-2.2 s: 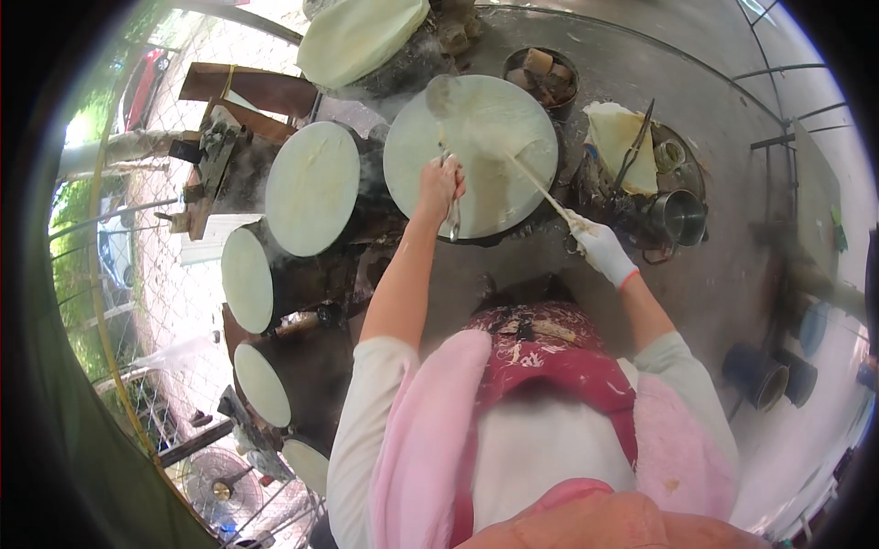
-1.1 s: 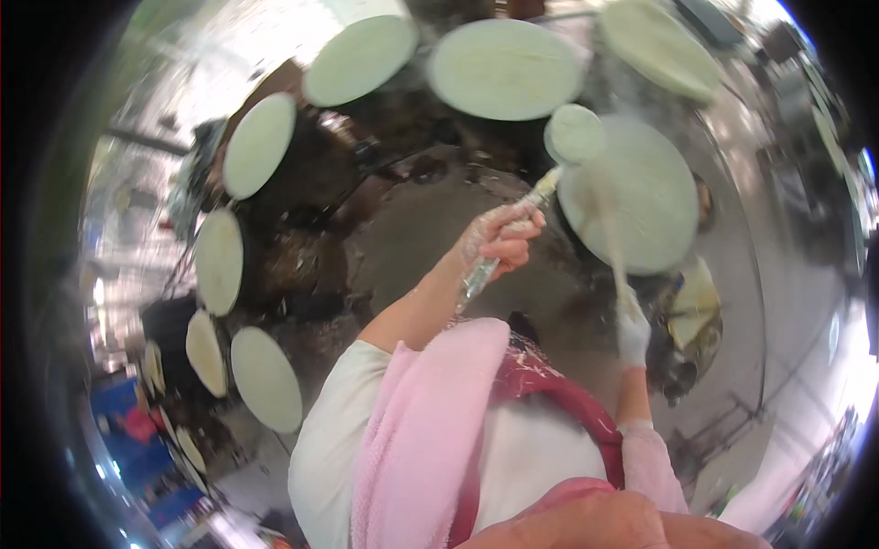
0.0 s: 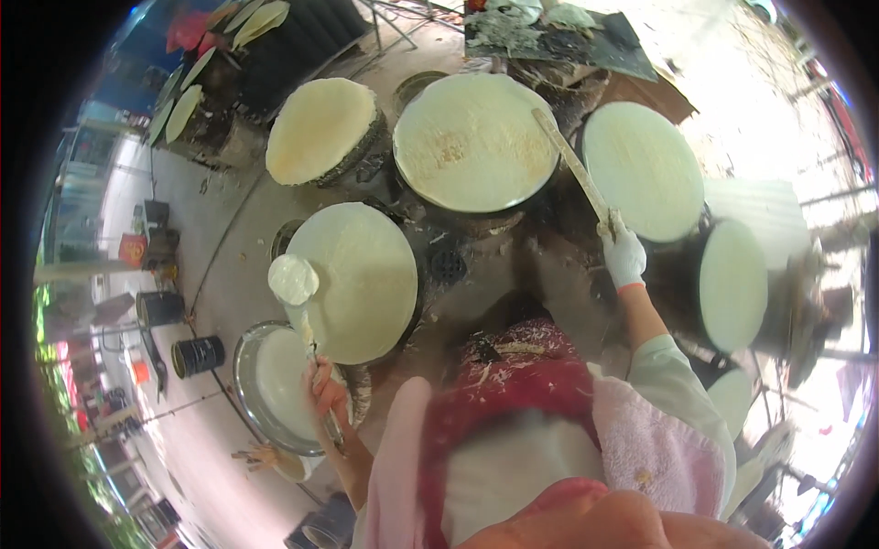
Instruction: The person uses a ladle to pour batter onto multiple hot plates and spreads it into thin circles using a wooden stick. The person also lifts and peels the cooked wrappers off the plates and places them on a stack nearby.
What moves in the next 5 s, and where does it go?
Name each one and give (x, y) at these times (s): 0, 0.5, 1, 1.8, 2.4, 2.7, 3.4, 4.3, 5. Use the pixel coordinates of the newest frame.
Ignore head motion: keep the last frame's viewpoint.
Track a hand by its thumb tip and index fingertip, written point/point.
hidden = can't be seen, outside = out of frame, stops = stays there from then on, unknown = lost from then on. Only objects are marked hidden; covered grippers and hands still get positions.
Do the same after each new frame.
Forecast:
metal ladle: (308, 334) (327, 379) (308, 399) (326, 449) (304, 414) (314, 368) (346, 416) (270, 425) (473, 124)
flat wooden spreading stick: (577, 170) (489, 68) (420, 34) (305, 178) (300, 204) (350, 290) (396, 410) (421, 319) (556, 132)
thin round wrapper: (475, 141) (475, 146) (448, 131) (310, 135) (320, 133) stops
left hand: (306, 367)/(320, 358) (330, 414)/(341, 398) (319, 424)/(326, 413) (347, 470)/(344, 453) (321, 429)/(330, 428) (324, 392)/(324, 390) (352, 426)/(361, 425) (288, 444)/(302, 446) (483, 133)/(497, 146)
right hand: (606, 226)/(617, 208) (523, 108)/(532, 73) (460, 55)/(454, 44) (333, 147)/(322, 146) (356, 196)/(341, 178) (401, 325)/(396, 291) (445, 433)/(451, 414) (472, 372)/(475, 346) (588, 209)/(598, 189)

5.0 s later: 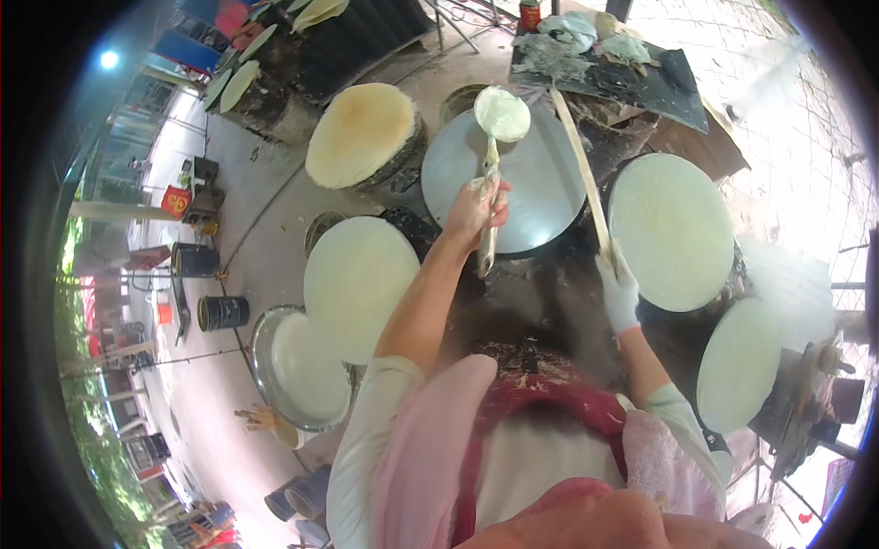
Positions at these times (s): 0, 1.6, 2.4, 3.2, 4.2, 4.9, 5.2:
metal ladle: (492, 165) (390, 253) (407, 272) (429, 257) (392, 285) (429, 270) (439, 264)
flat wooden spreading stick: (585, 176) (525, 148) (518, 182) (513, 189) (502, 218) (549, 166) (547, 161)
left hand: (500, 176)/(514, 190) (413, 287)/(416, 294) (431, 309)/(433, 316) (441, 282)/(433, 287) (407, 327)/(410, 328) (457, 313)/(459, 317) (464, 309)/(465, 311)
right hand: (602, 262)/(618, 242) (566, 190)/(566, 189) (569, 185)/(559, 179) (572, 186)/(556, 179) (520, 258)/(525, 267) (585, 218)/(592, 219) (586, 207)/(600, 185)

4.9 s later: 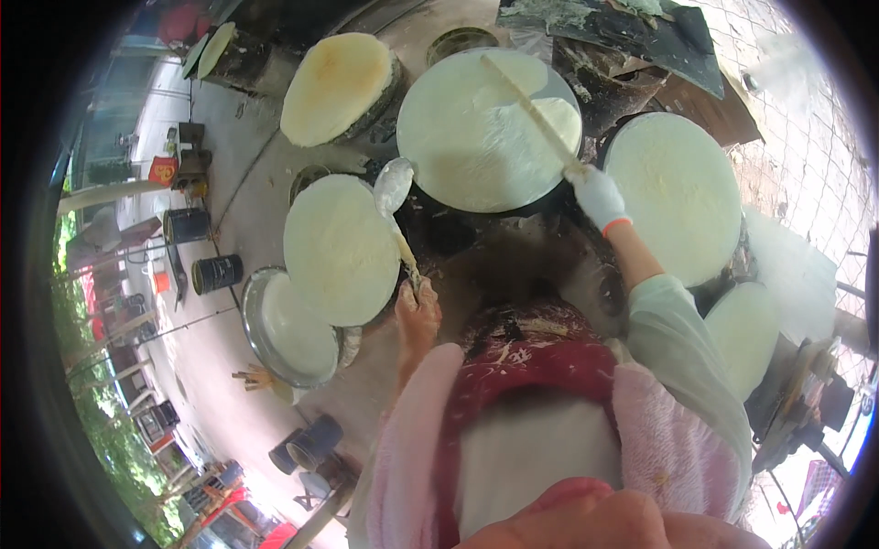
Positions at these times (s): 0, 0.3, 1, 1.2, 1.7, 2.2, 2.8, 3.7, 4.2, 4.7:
metal ladle: (400, 236) (411, 229) (437, 185) (446, 127) (452, 147) (403, 144) (327, 380) (273, 402) (271, 380) (273, 320)
flat wooden spreading stick: (536, 119) (535, 113) (546, 142) (551, 144) (529, 163) (536, 148) (465, 243) (276, 194) (222, 79) (318, 142)
thin round wrapper: (341, 250) (341, 250) (341, 250) (341, 250) (341, 250) (341, 250) (341, 250) (306, 274) (283, 152) (310, 100)
left hand: (429, 281)/(432, 285) (437, 276)/(439, 278) (453, 217)/(457, 229) (459, 145)/(461, 160) (459, 159)/(457, 167) (381, 183)/(396, 190) (329, 392)/(343, 387) (280, 429)/(285, 419) (277, 399)/(285, 389) (283, 344)/(296, 334)
right hand: (574, 178)/(583, 178) (577, 165)/(595, 142) (582, 203)/(576, 193) (581, 196)/(576, 189) (527, 223)/(530, 213) (542, 220)/(549, 208) (531, 291)/(529, 259) (314, 229)/(308, 206) (248, 82)/(244, 70) (341, 109)/(333, 106)

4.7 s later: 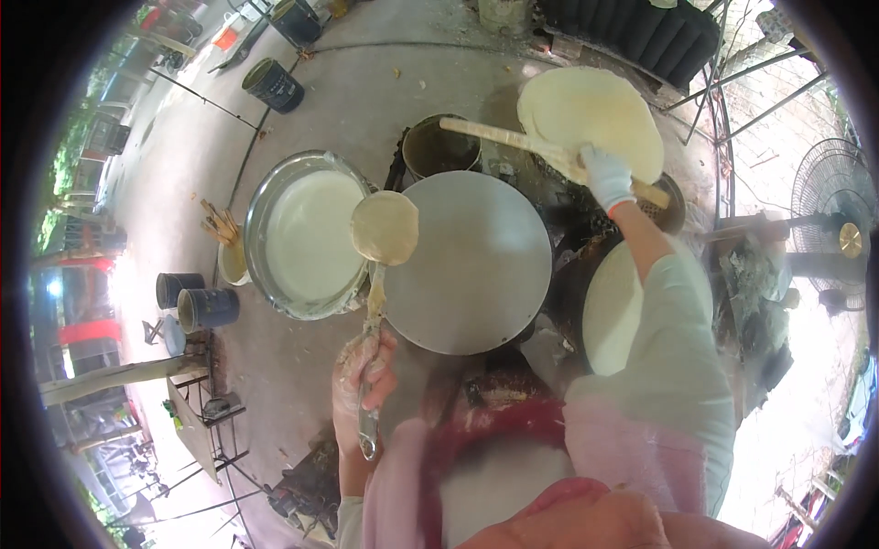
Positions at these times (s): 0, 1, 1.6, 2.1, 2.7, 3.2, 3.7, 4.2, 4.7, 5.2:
metal ladle: (375, 295) (468, 237) (361, 255) (324, 281) (328, 314) (333, 317) (360, 316) (306, 312) (284, 332) (304, 361)
flat wooden spreading stick: (543, 150) (535, 238) (521, 263) (474, 267) (509, 236) (473, 260) (473, 293) (393, 290) (414, 294) (487, 312)
left hand: (370, 340)/(391, 339) (457, 276)/(441, 259) (358, 298)/(359, 295) (334, 323)/(337, 323) (345, 353)/(344, 357) (347, 342)/(345, 346) (354, 352)/(348, 347) (315, 351)/(315, 345) (298, 367)/(300, 365) (323, 388)/(326, 388)
right hand: (593, 160)/(591, 149) (548, 328)/(569, 302) (514, 328)/(527, 314) (497, 313)/(496, 303) (536, 280)/(534, 261) (522, 286)/(514, 268) (520, 320)/(511, 300) (398, 328)/(395, 331) (432, 354)/(440, 360) (502, 360)/(514, 358)

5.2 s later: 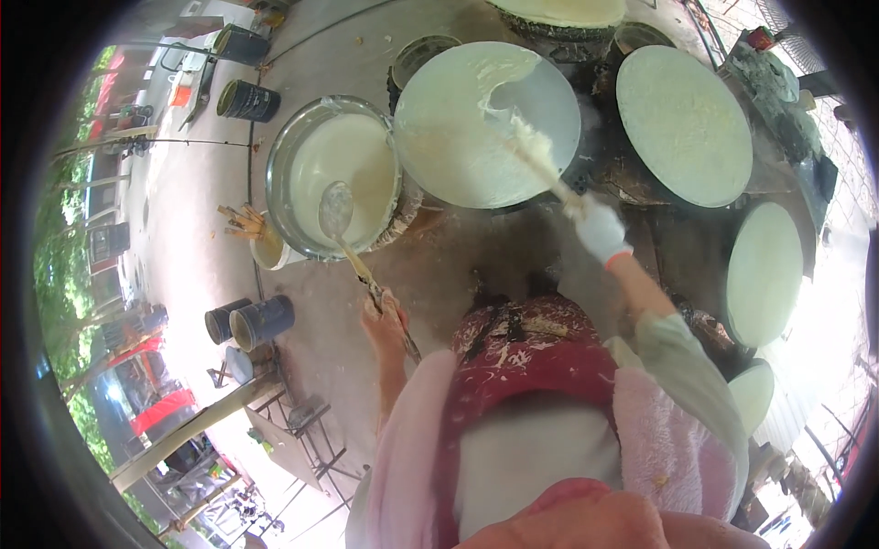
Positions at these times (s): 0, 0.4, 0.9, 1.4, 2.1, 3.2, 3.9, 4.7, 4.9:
metal ladle: (360, 268) (379, 265) (392, 257) (412, 215) (462, 150) (678, 220) (752, 178) (783, 226) (778, 217)
flat wooden spreading stick: (536, 162) (541, 143) (483, 81) (562, 145) (511, 175) (752, 360) (799, 333) (801, 355) (813, 328)
thin round wrapper: (684, 126) (684, 126) (684, 126) (684, 126) (684, 126) (684, 126) (769, 262) (785, 282) (782, 264)
left hand: (388, 291)/(391, 292) (411, 288)/(411, 290) (422, 287)/(422, 288) (440, 246)/(443, 255) (480, 163)/(476, 170) (638, 213)/(657, 241) (731, 170)/(741, 194) (773, 212)/(776, 229) (766, 210)/(768, 230)
right hand: (569, 204)/(581, 204) (586, 184)/(594, 166) (552, 126)/(552, 104) (598, 182)/(591, 173) (533, 236)/(533, 227) (738, 342)/(731, 342) (785, 316)/(784, 322) (800, 338)/(803, 336) (806, 315)/(805, 317)

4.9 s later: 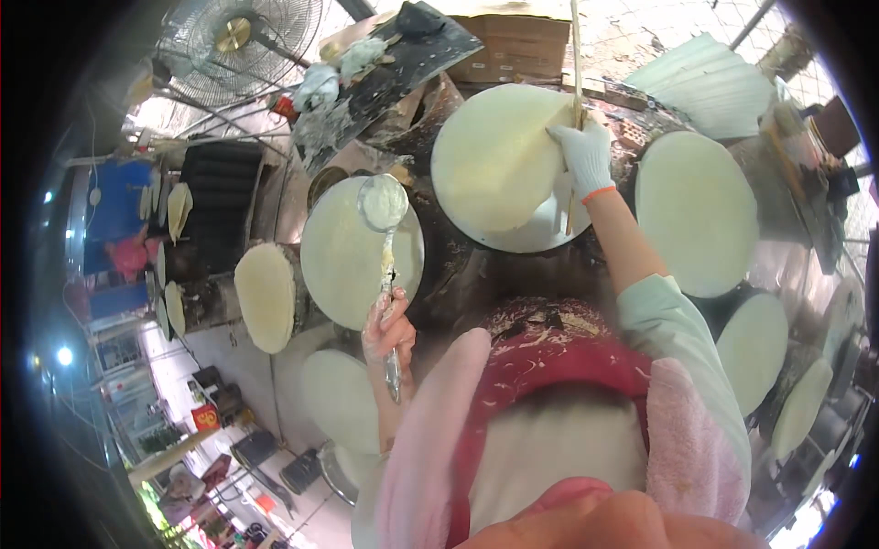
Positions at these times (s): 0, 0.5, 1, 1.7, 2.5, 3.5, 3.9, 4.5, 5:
metal ladle: (387, 268) (368, 251) (511, 218) (562, 197) (589, 205) (495, 425) (403, 505) (408, 464) (422, 506)
flat wooden spreading stick: (577, 103) (634, 85) (762, 193) (755, 178) hidden (605, 431) (483, 402) (447, 441) (460, 483)
thin round wrapper: (497, 158) (499, 79) (708, 217) (709, 216) (830, 416) (802, 422) hidden hidden hidden
thin round wrapper: (696, 213) (696, 213) hidden hidden (827, 417) hidden hidden hidden hidden
left hand: (377, 298)/(396, 292) (362, 273)/(379, 270) (487, 246)/(512, 245) (538, 226)/(562, 231) (571, 222)/(588, 230) (491, 447)/(508, 439) (414, 505)/(423, 502) (412, 471)/(417, 471) (424, 508)/(429, 505)
right hand: (554, 127)/(563, 118) (601, 72)/(603, 64) (744, 238)/(752, 226) (745, 237)/(755, 224) unknown

